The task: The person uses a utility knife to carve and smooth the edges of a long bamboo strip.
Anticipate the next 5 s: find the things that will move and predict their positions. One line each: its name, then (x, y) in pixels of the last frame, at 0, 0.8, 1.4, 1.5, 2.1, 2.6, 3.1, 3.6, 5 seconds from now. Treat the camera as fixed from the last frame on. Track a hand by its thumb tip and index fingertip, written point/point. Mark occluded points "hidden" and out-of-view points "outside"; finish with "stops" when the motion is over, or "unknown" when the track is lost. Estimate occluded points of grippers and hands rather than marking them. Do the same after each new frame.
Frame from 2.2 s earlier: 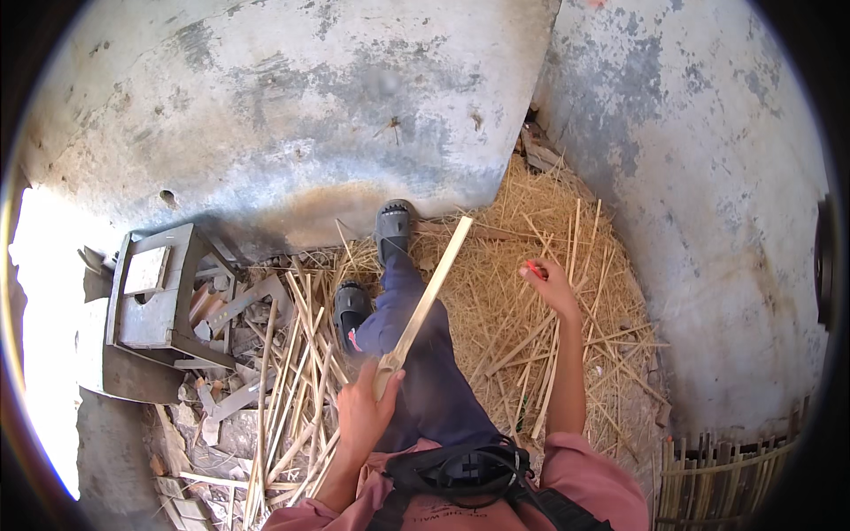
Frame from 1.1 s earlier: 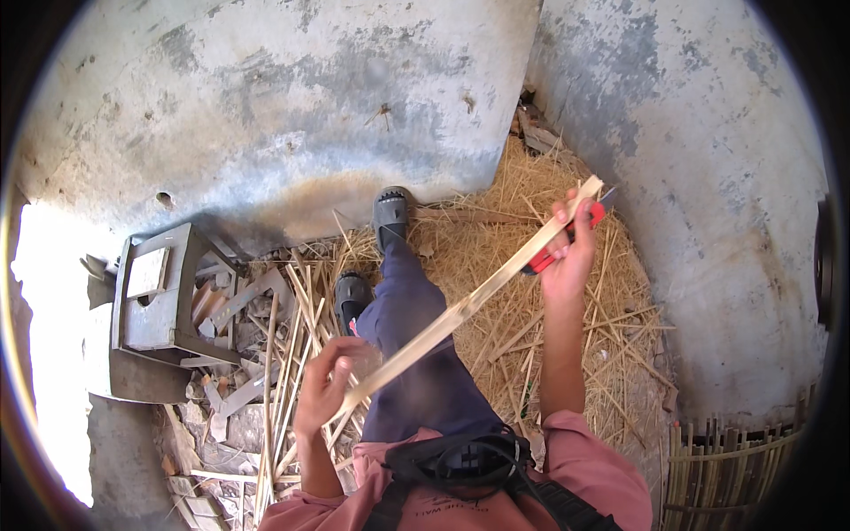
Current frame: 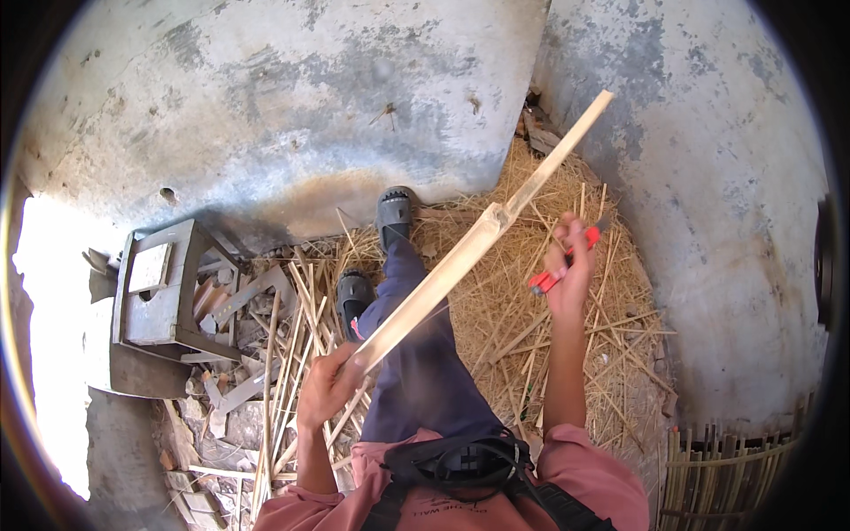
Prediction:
red utility knife: (567, 259) (511, 284) (476, 284) (482, 283) (546, 293) (604, 287) (546, 280) (465, 326) (503, 323)
wide bamboo strip with a narrowed end: (467, 252) (459, 222) (463, 203) (456, 187) (200, 320) (172, 350) (194, 312) (239, 285) (317, 394)
left hand: (361, 360)/(368, 354) (366, 341)/(369, 342) (370, 333)/(374, 330) (364, 329)/(369, 327) (223, 332)/(239, 320) (156, 351)/(165, 338) (203, 314)/(215, 297) (254, 288)/(256, 268) (304, 413)/(305, 405)
right hand: (579, 226)/(565, 211) (491, 261)/(485, 252) (445, 269)/(443, 263) (451, 269)/(450, 264) (544, 272)/(543, 272) (611, 264)/(615, 258) (518, 276)/(520, 254) (436, 326)/(428, 310) (491, 326)/(489, 324)

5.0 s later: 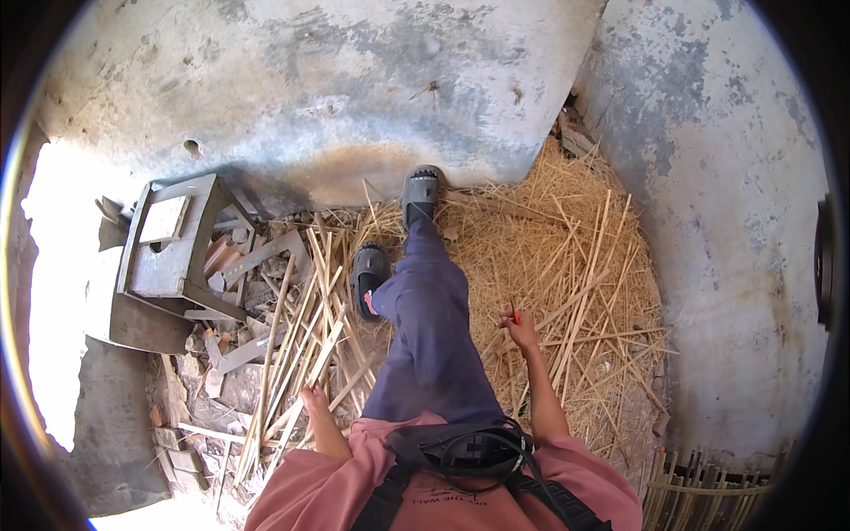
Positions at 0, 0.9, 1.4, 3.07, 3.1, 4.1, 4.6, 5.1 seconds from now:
red utility knife: (515, 316) (513, 355) (513, 359) (512, 361) (513, 362) (510, 362) (511, 342) (538, 275)
long narrow bamboo strip: hidden hidden hidden hidden hidden (310, 302) (244, 285) (346, 262)
left hand: (304, 382)/(306, 375) (321, 374)/(301, 366) (311, 376)/(304, 375) (304, 345)/(283, 340) (312, 348)/(294, 346) (313, 338)/(307, 330) (255, 315)/(248, 307) (289, 304)/(295, 267)
right hand: (503, 317)/(502, 315) (508, 357)/(510, 357) (510, 364)/(509, 363) (506, 366)/(506, 364) (506, 367)/(506, 364) (505, 369)/(506, 366) (505, 346)/(504, 341) (526, 256)/(530, 235)

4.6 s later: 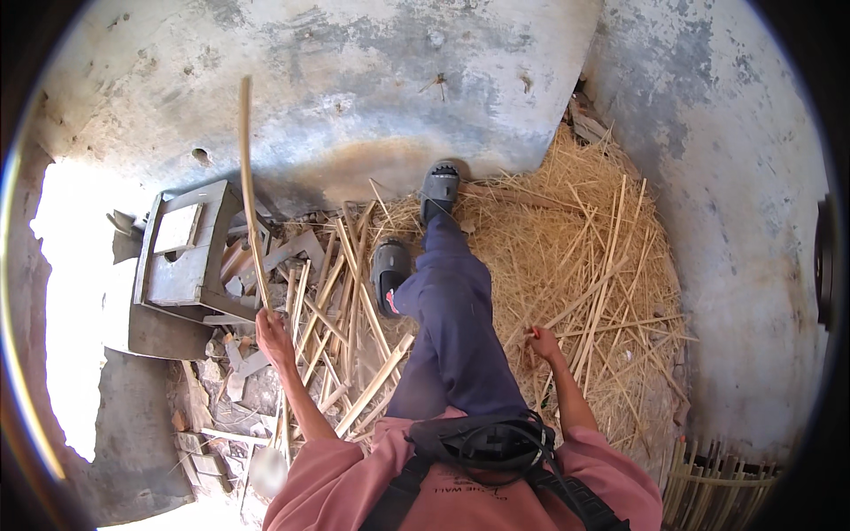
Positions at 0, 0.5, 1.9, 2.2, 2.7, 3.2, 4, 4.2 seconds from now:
red utility knife: (534, 333) (562, 268) (574, 275) (531, 294) (512, 314) (508, 310) (502, 299) (506, 291)
long narrow bamboo strip: (262, 285) (366, 260) (483, 310) (473, 296) (483, 293) (478, 291) (468, 291) (469, 291)
left hand: (274, 315)/(267, 308) (308, 305)/(313, 268) (464, 336)/(470, 331) (460, 327)/(464, 325) (466, 327)/(465, 345) (462, 326)/(454, 336) (452, 328)/(445, 337) (451, 334)/(444, 348)
right hand: (528, 337)/(527, 333) (550, 248)/(553, 226) (559, 256)/(555, 237) (521, 302)/(529, 281) (495, 324)/(509, 298) (492, 318)/(503, 295) (489, 309)/(499, 286) (515, 284)/(523, 269)

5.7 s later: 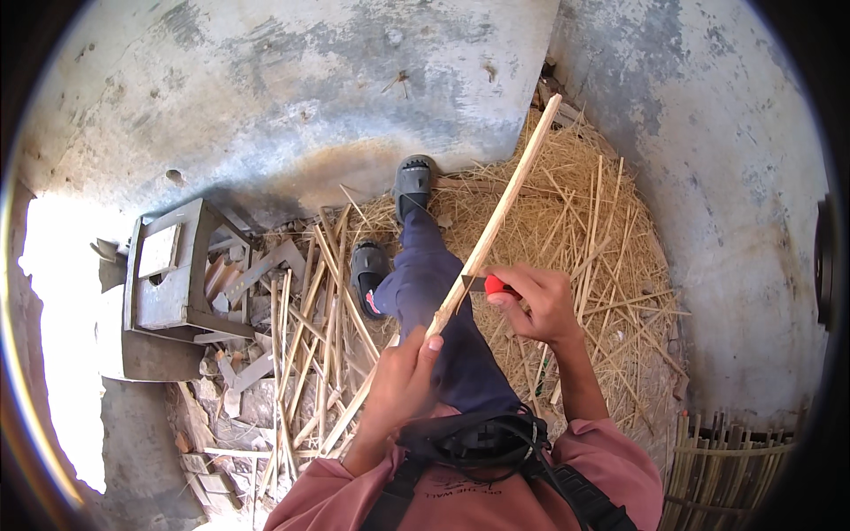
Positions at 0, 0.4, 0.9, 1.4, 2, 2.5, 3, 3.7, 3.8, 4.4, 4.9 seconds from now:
red utility knife: (498, 284) (544, 229) (604, 182) (473, 313) (470, 301) (596, 166) (484, 293) (477, 299) (479, 292) (502, 244) (578, 199)
long narrow bamboo strip: (450, 303) (450, 330) (428, 326) (448, 298) (443, 291) (430, 329) (430, 306) (446, 303) (446, 299) (438, 317) (422, 324)
left hand: (432, 336)/(426, 354) (437, 356)/(425, 368) (424, 352)/(411, 362) (435, 339)/(428, 354) (429, 336)/(426, 343) (423, 363)/(416, 375) (428, 335)/(422, 339) (441, 338)/(433, 338) (441, 340)/(432, 340) (435, 352)/(427, 361) (426, 352)/(412, 352)
right hand: (489, 296)/(491, 272) (538, 236)/(538, 221) (599, 186)/(597, 178) (463, 327)/(464, 305) (460, 312)/(464, 291) (587, 169)/(584, 164) (476, 302)/(480, 287) (463, 314)/(469, 293) (468, 305)/(474, 286) (504, 243)/(506, 232) (575, 200)/(570, 193)

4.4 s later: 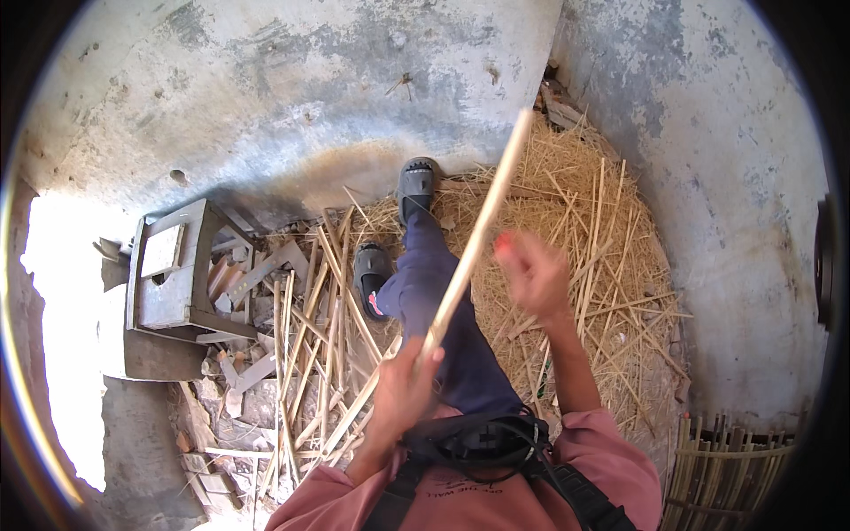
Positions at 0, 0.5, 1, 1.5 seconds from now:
red utility knife: (505, 246) (580, 200) (477, 306) (470, 305)
long narrow bamboo strip: (441, 319) (425, 325) (444, 302) (442, 296)
left hand: (438, 353)/(429, 362) (429, 353)/(415, 353) (443, 329)/(430, 331) (445, 325)/(428, 329)
right hand: (506, 245)/(509, 233) (577, 202)/(572, 195) (471, 315)/(474, 294) (463, 314)/(465, 294)

